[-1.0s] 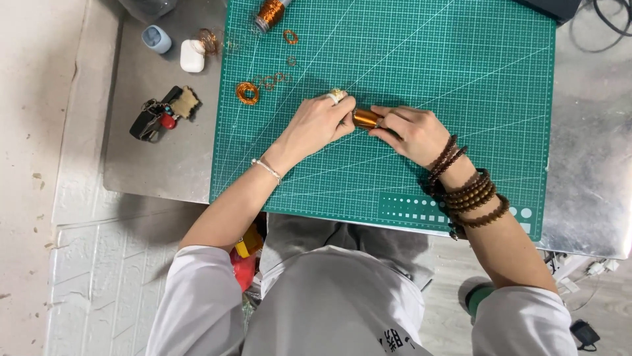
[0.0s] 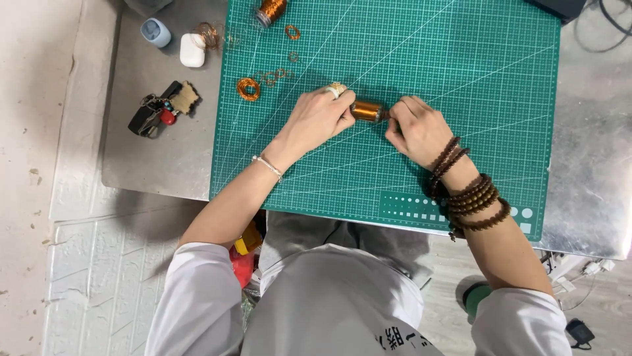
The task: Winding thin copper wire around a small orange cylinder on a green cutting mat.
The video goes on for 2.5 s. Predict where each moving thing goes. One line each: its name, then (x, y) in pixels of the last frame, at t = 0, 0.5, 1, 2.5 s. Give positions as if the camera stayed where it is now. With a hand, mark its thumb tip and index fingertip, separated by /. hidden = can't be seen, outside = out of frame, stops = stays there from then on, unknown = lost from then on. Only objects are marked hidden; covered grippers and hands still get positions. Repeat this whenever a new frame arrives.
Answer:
left hand: (348, 107)/(350, 107) (342, 105)/(338, 113) (329, 94)/(331, 101) (352, 106)/(351, 107)

